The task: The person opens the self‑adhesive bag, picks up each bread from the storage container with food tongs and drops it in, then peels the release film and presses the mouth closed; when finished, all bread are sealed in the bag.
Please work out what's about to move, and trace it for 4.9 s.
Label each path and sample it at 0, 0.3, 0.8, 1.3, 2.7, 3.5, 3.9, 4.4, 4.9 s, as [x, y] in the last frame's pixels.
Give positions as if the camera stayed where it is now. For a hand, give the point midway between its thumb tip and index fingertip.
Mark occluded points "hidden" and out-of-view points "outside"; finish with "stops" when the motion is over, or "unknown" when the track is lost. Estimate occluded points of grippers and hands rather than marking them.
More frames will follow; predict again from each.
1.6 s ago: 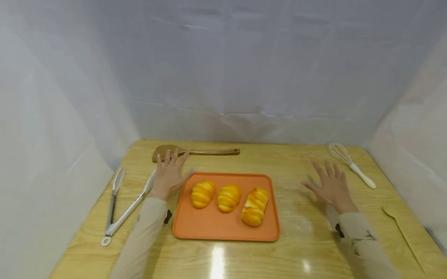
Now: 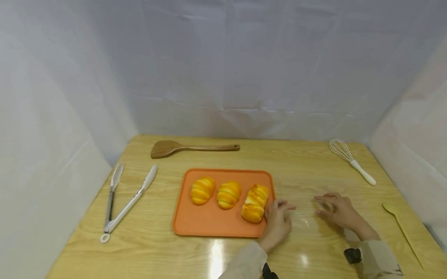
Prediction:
left hand: [284, 211] [282, 212] [283, 212] [283, 211] [283, 211] [271, 210] [220, 208] [149, 198] [112, 206]
right hand: [306, 204] [311, 202] [320, 202] [321, 202] [327, 198] [331, 195] [334, 194] stops

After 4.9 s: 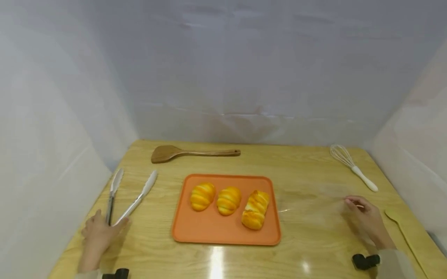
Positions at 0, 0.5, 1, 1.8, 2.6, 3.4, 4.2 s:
metal food tongs with white tips: [122, 207] [123, 206] [122, 206] [131, 203] [164, 215] [162, 219] [167, 215]
left hand: [112, 211] [119, 205] [121, 203] [126, 204] [156, 217] [154, 219] [158, 218]

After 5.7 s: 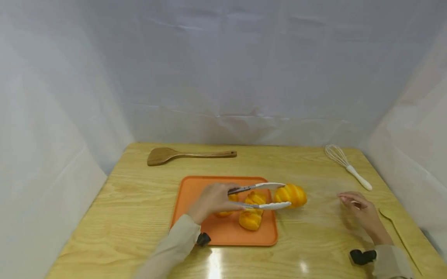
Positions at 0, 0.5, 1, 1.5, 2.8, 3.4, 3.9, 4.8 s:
metal food tongs with white tips: [250, 198] [271, 197] [288, 198] [294, 199] [285, 197] [237, 202] [200, 208] [180, 215]
striped golden croissant bread: [291, 196] [312, 200] [324, 201] [331, 202] stops
striped golden croissant bread: [227, 203] [227, 203] [227, 203] [227, 203] [227, 203] [227, 203] [227, 203] [223, 194]
left hand: [239, 199] [260, 198] [274, 196] [283, 198] [273, 196] [227, 202] [192, 208] [173, 219]

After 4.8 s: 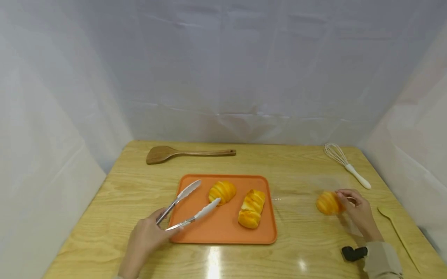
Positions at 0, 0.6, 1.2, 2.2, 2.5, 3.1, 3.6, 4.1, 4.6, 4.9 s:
metal food tongs with white tips: [180, 214] [189, 214] [191, 214] [225, 208] [240, 202] [259, 191] [265, 191] [262, 188] [248, 186] [233, 196]
striped golden croissant bread: [222, 193] [222, 193] [221, 192] [265, 191] [282, 191] [297, 187] stops
left hand: [172, 217] [178, 217] [180, 220] [213, 210] [230, 202] [249, 193] [255, 189] [253, 188] [240, 188] [222, 200]

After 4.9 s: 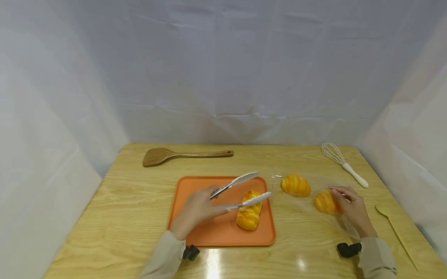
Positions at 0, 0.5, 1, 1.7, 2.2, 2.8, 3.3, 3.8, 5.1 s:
metal food tongs with white tips: [230, 198] [214, 217] [210, 224] [201, 219] [206, 217] [209, 208] [227, 187] [238, 191] [243, 191]
oblong twisted bread loaf: [249, 211] [249, 211] [250, 211] [247, 202] [248, 202] [251, 192] [270, 184] [286, 190] [289, 193]
left hand: [220, 201] [203, 219] [200, 226] [190, 220] [195, 218] [198, 209] [215, 188] [227, 191] [231, 190]

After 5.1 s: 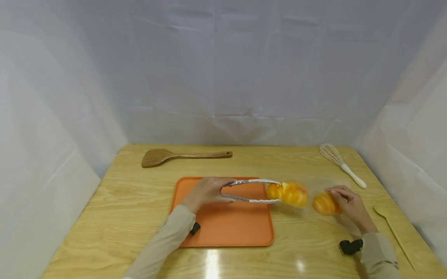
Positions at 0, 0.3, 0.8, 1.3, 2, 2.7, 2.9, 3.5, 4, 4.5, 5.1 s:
metal food tongs with white tips: [242, 191] [244, 191] [248, 195] [256, 202] [227, 199] [133, 203] [120, 205] [112, 210] [113, 211] [113, 211] [110, 217]
oblong twisted bread loaf: [287, 194] [289, 195] [294, 200] [301, 205] [301, 211] stops
left hand: [229, 191] [232, 189] [236, 194] [243, 201] [217, 199] [128, 205] [113, 209] [110, 212] [109, 212] [110, 211] [187, 199]
right hand: [319, 189] [319, 190] [317, 190] [317, 190] [317, 191] [316, 192] [316, 192] [316, 193] [316, 193] [317, 191] [308, 172]

